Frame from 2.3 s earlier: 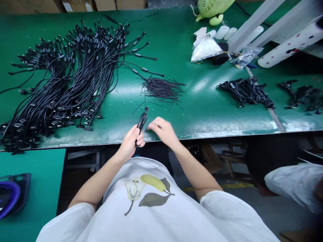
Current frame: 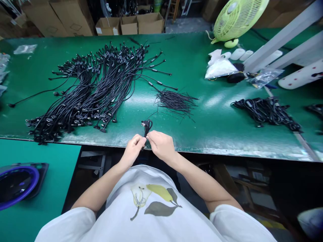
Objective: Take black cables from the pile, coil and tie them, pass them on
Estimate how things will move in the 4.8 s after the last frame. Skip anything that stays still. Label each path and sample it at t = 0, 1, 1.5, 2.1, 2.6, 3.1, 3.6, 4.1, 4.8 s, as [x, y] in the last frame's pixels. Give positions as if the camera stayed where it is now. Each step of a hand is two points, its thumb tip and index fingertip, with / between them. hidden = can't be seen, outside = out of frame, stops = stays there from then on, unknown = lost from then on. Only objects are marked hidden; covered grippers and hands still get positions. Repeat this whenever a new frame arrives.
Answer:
black cable: [147, 131] [141, 131] [140, 130] [138, 129] [149, 129] [150, 131] [204, 123] hidden hidden
left hand: [145, 137]/[145, 145] [142, 127]/[144, 130] [136, 123]/[140, 125] [144, 129]/[144, 133] [152, 135]/[153, 138] [151, 135]/[151, 143] [160, 143]/[160, 145] [126, 132]/[128, 131] [101, 104]/[107, 104]
right hand: [149, 135]/[150, 141] [140, 148]/[142, 138] [151, 140]/[148, 132] [147, 140]/[148, 141] [150, 126]/[151, 133] [149, 128]/[148, 133] [212, 110]/[201, 116] [263, 96]/[258, 97] [124, 99]/[117, 90]

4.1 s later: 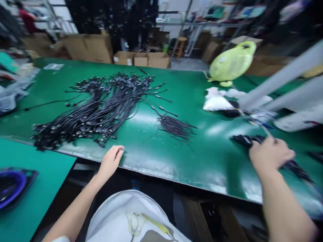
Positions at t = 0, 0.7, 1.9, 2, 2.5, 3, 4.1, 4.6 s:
black cable: hidden hidden [131, 145] [136, 137] [123, 128] [143, 153] [141, 178] [148, 176]
left hand: [121, 151]/[124, 150] [103, 121]/[109, 121] [123, 130]/[123, 134] [134, 142]/[137, 146] [91, 127]/[101, 122] [137, 156]/[138, 161] [143, 181]/[138, 194] [150, 183]/[149, 193]
right hand: [252, 136]/[248, 135] [125, 119]/[120, 111] [153, 154]/[158, 157] [150, 144]/[155, 145] [172, 137]/[167, 134] [145, 151]/[145, 145] [144, 162]/[134, 169] [158, 153]/[143, 159]

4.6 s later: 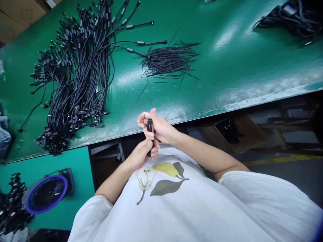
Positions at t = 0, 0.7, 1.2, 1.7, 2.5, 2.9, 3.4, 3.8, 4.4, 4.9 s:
black cable: [150, 134] [147, 127] [145, 122] [129, 113] [137, 107] [138, 120] [138, 135] [126, 105] [131, 110] [130, 113]
left hand: [154, 140]/[159, 147] [155, 139]/[150, 148] [142, 126]/[145, 133] [129, 116]/[134, 122] [136, 111]/[142, 108] [144, 125]/[145, 130] [143, 139]/[147, 132] [132, 120]/[134, 104] [127, 115]/[131, 126] [129, 116]/[133, 118]
right hand: [149, 107]/[139, 122] [159, 139]/[159, 139] [159, 84]/[157, 91] [177, 38]/[173, 37] [142, 114]/[142, 117] [142, 131]/[141, 128] [143, 129]/[150, 127] [129, 109]/[136, 108] [133, 122]/[129, 118] [132, 116]/[139, 118]

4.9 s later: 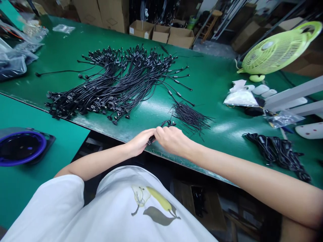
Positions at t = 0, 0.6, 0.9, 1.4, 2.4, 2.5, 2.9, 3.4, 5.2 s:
black cable: [159, 130] [143, 139] [157, 131] [151, 126] [198, 135] [251, 139] hidden hidden hidden
black cable: hidden hidden hidden hidden hidden hidden hidden [123, 87] [117, 49]
left hand: [159, 132]/[160, 135] [152, 123]/[159, 133] [155, 130]/[159, 147] [159, 126]/[156, 128] [161, 137]/[161, 128] [147, 126]/[148, 114] [131, 105]/[130, 97] [123, 85]/[124, 86] [118, 46]/[122, 47]
right hand: [160, 134]/[161, 138] [156, 136]/[156, 141] [161, 132]/[160, 136] [150, 139]/[149, 132] [203, 142]/[201, 140] [251, 147]/[252, 145] [290, 139]/[293, 134] [166, 109]/[160, 106] outside

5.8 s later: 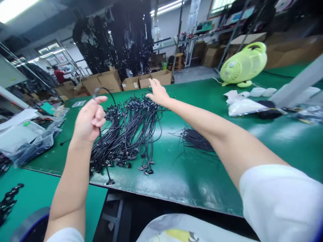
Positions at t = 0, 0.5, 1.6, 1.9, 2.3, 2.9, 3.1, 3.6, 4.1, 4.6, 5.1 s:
black cable: [101, 94] [141, 113] [173, 161] [191, 184] [191, 191] [201, 211] [201, 207] [201, 237] [192, 198] [182, 184] [192, 184]
left hand: [96, 98]/[105, 99] [119, 130]/[119, 135] [164, 161]/[166, 160] [185, 189]/[184, 199] [179, 185]/[183, 197] [197, 214]/[198, 231] [193, 203]/[192, 222] [200, 239]/outside [188, 204]/[187, 213] [182, 189]/[182, 195] [193, 188]/[192, 187]
right hand: [145, 97]/[146, 84] [198, 83]/[199, 87] [201, 197]/[200, 200] [191, 184]/[188, 174] [193, 175]/[190, 183] [199, 170]/[186, 184] [204, 171]/[188, 180] outside/[201, 241] [208, 168]/[201, 170] [227, 140]/[223, 140] [201, 169]/[199, 171]

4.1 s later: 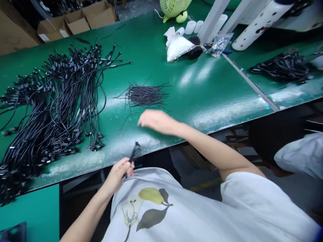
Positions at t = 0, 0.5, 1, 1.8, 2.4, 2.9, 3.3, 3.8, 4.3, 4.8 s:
black cable: [133, 155] [121, 149] [126, 146] [119, 176] [117, 149] [110, 158] [112, 149] [115, 154] [143, 135] [232, 76]
left hand: [130, 160]/[132, 166] [122, 152]/[125, 156] [128, 149]/[131, 145] [129, 165]/[128, 167] [119, 157]/[123, 150] [101, 151]/[118, 157] [110, 154]/[119, 157] [115, 152]/[120, 148] [133, 148]/[134, 142] [93, 141]/[93, 134]
right hand: [144, 123]/[141, 125] [162, 88]/[160, 90] [140, 125]/[140, 127] [126, 166]/[129, 163] [122, 154]/[126, 154] [116, 154]/[121, 158] [117, 149]/[123, 153] [121, 153]/[125, 157] [151, 135]/[153, 140] [222, 85]/[217, 87]

